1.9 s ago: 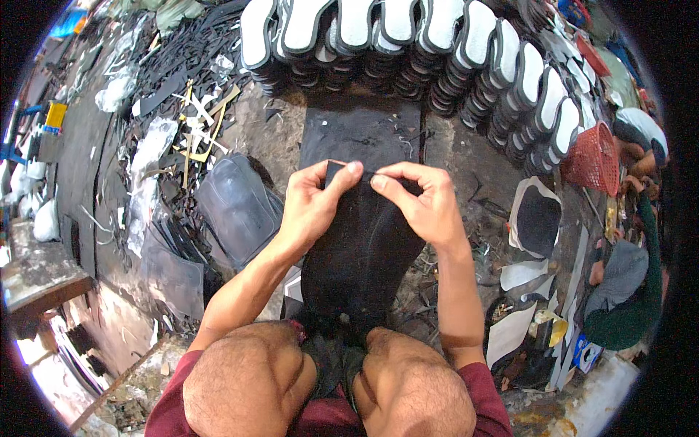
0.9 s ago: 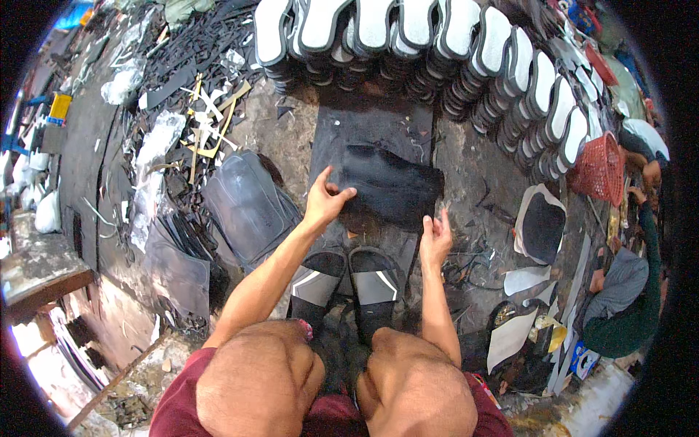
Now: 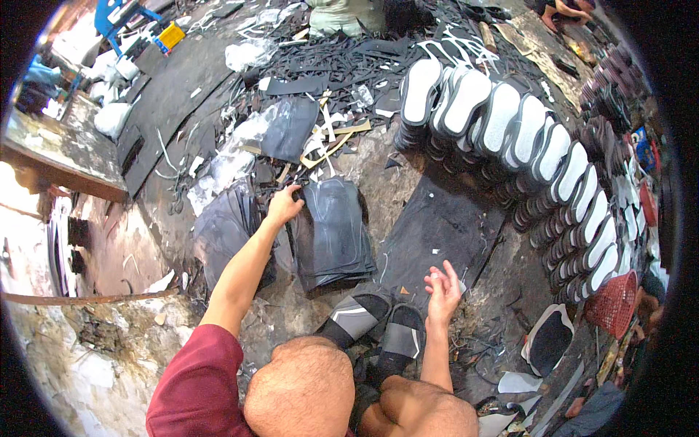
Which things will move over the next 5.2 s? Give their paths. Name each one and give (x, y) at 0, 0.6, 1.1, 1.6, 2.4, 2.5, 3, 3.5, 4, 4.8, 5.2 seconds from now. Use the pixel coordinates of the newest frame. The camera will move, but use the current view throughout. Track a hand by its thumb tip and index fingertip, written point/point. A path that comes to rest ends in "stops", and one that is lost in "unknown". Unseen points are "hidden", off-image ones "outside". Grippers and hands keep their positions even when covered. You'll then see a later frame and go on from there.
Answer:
black rubber sheet: (336, 227) (399, 269) (377, 248) (422, 264) (441, 246) (440, 252) (426, 262) stops
black rubber sheet: hidden (390, 264) (369, 247) (331, 233) (322, 231) stops
gray and white shoe sole: (421, 91) (421, 91) (421, 91) (421, 91) (421, 91) (421, 91) (421, 91) (413, 77) (451, 161) (504, 328) (495, 266)
gray and white shoe sole: hidden hidden hidden hidden hidden hidden hidden hidden (439, 175) (450, 282) (449, 322)
left hand: (302, 202)/(298, 190) (389, 295)/(382, 259) (341, 283)/(350, 243) (282, 227)/(285, 216) (328, 195)/(324, 174) (343, 194)/(340, 172) (400, 142)/(389, 89) (389, 102)/(376, 69) (421, 230)/(413, 172) (449, 350)/(484, 340) (437, 243)/(429, 225)
right hand: (436, 275)/(445, 262) (383, 291)/(383, 264) (358, 297)/(355, 262) (462, 287)/(470, 277) (475, 288)/(487, 279) (472, 290)/(482, 281) (476, 244)/(482, 236) (418, 125)/(416, 112) (430, 194)/(450, 169) (494, 347)/(505, 341) (516, 304)/(534, 290)

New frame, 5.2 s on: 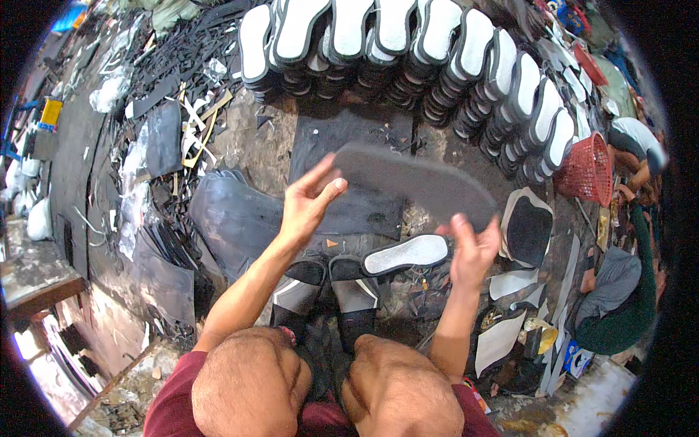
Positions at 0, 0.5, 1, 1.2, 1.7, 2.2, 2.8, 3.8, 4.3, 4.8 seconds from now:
black rubber sheet: (355, 210) (375, 193) (364, 198) (348, 199) (347, 213) (347, 213) (362, 212) (356, 195) (351, 208) (351, 208)
gray and white shoe sole: (417, 184) (498, 202) (456, 185) (393, 179) (353, 187) (356, 185) (382, 179) (476, 186) (357, 190) (356, 181)
left hand: (340, 182)/(328, 164) (366, 248)/(370, 208) (336, 194)/(324, 169) (310, 184)/(289, 158) (308, 188)/(301, 181) (309, 188)/(303, 180) (326, 202)/(313, 178) (327, 204)/(303, 171) (305, 189)/(310, 184) (310, 183)/(304, 176)
right hand: (464, 218)/(485, 193) (516, 239)/(528, 243) (491, 219)/(508, 207) (436, 195)/(447, 176) (396, 195)/(404, 179) (396, 197)/(405, 181) (437, 191)/(443, 174) (523, 212)/(535, 198) (414, 194)/(414, 181) (404, 189)/(411, 179)

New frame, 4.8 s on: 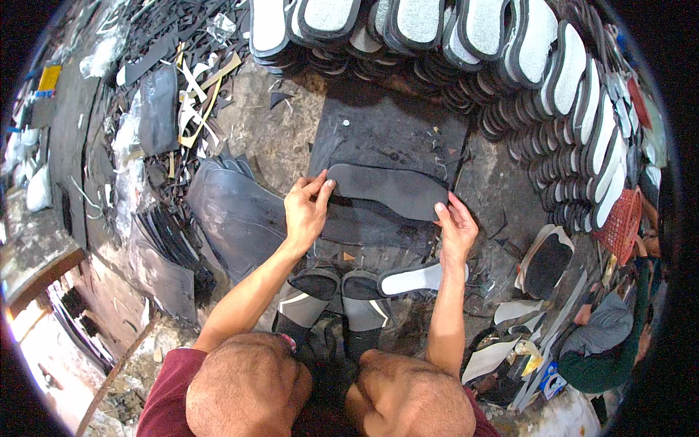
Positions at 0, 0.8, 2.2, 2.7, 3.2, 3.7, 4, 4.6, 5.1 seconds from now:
black rubber sheet: (377, 216) (377, 216) (401, 186) (413, 224) (379, 231) (371, 215) (376, 232) stops
gray and white shoe sole: (388, 190) (385, 190) hidden hidden (397, 244) (373, 230) stops
gray and white shoe sole: (422, 279) (422, 279) (422, 279) (422, 279) (422, 279) (443, 281) (400, 249) (377, 198) (377, 193)
left hand: (332, 183)/(326, 172) (331, 182)/(323, 171) (368, 249)/(367, 222) (365, 316)/(364, 257) (367, 274)/(387, 241) (355, 273)/(387, 226) (349, 233)/(346, 207) (327, 188)/(321, 171) (326, 181)/(319, 166)
right hand: (439, 206)/(448, 192) (432, 206)/(444, 193) (429, 262)/(436, 221) (529, 216)/(521, 196) (431, 252)/(449, 226) (452, 296)/(450, 279) (445, 267)/(449, 233) (430, 209)/(439, 195) (424, 206)/(435, 194)

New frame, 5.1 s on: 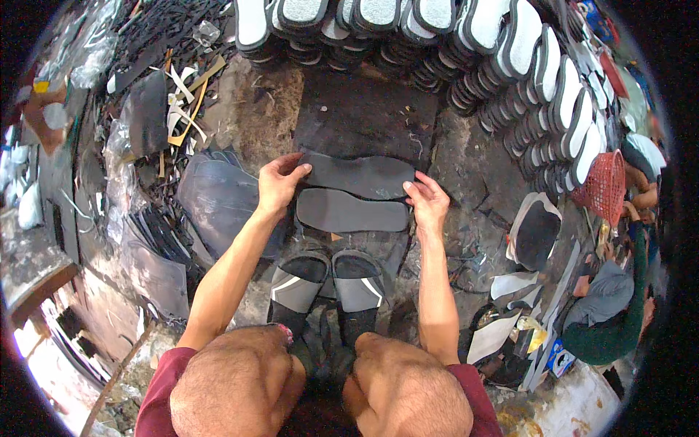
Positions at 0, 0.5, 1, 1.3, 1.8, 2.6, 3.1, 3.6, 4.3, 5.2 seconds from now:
black rubber sheet: (356, 192) (362, 204) (331, 228) (320, 345) (368, 349) (366, 294) (356, 279) (318, 264) (146, 110) (146, 110)
black rubber sheet: (223, 202) (223, 202) (223, 202) (223, 202) (223, 202) (223, 202) (223, 202) (223, 202) (242, 205) (355, 207)
left hand: (309, 167)/(301, 155) (310, 167)/(302, 150) (264, 138)/(286, 143) (248, 95)/(299, 152) (341, 274)/(338, 165) (352, 282)/(347, 197) (358, 238)/(363, 204) (279, 176)/(281, 171) (219, 210)/(212, 206) (313, 87)/(267, 18)
right hand: (406, 184)/(415, 173) (397, 189)/(427, 180) (353, 240)/(367, 217) (358, 258)/(382, 196) (416, 283)/(438, 295) (416, 251)/(438, 245) (407, 265)/(409, 236) (355, 213)/(366, 185) (299, 245)/(301, 215) (405, 112)/(414, 89)

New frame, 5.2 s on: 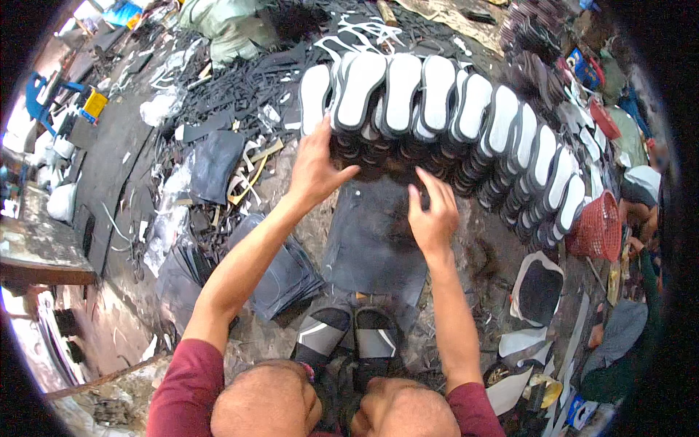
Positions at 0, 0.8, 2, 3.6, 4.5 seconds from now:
gray and white shoe sole: (359, 90) (352, 78) (282, 183) (305, 197) (305, 197)
gray and white shoe sole: hidden hidden (458, 245) (383, 258) (384, 257)
left hand: (351, 169)/(324, 115) (347, 107)/(321, 67) (283, 229)/(261, 196) (344, 246)/(337, 236) (353, 242)/(363, 221)
right hand: (412, 188)/(418, 170) (380, 119)/(373, 104) (451, 285)/(476, 252) (421, 270)/(430, 260) (426, 264)/(440, 258)

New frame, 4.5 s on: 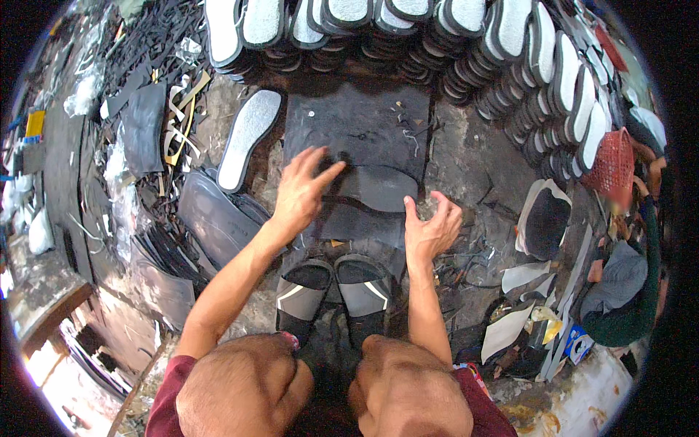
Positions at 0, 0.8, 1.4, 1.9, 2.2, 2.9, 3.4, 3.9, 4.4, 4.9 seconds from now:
black rubber sheet: (358, 216) (380, 189) (354, 157) (357, 187) (368, 184) (361, 203) (361, 203) (361, 203) (361, 203) (350, 218)
gray and white shoe sole: (248, 139) (248, 139) (248, 139) (248, 139) (248, 139) (370, 189) (363, 181) (362, 179) (359, 180) (344, 191)
gray and white shoe sole: (366, 187) hidden hidden hidden (369, 202) (363, 222) (363, 222) (363, 222) (363, 222) (354, 242)
left hand: (320, 181)/(329, 154) (330, 278)/(290, 211) (346, 268)/(329, 205) (335, 282)/(323, 222) (303, 228)/(304, 193) (315, 204)/(310, 186) (318, 197)/(307, 184) (316, 197)/(305, 180) (317, 196)/(304, 180) (297, 198)/(291, 179)
right hand: (418, 199)/(435, 191) (403, 209)/(411, 178) (403, 229)/(402, 192) (457, 165)/(472, 142) (386, 240)/(412, 199) (422, 183)/(434, 160) (410, 168)/(419, 151) (406, 168)/(416, 153) (404, 175)/(431, 162) (395, 215)/(411, 186)

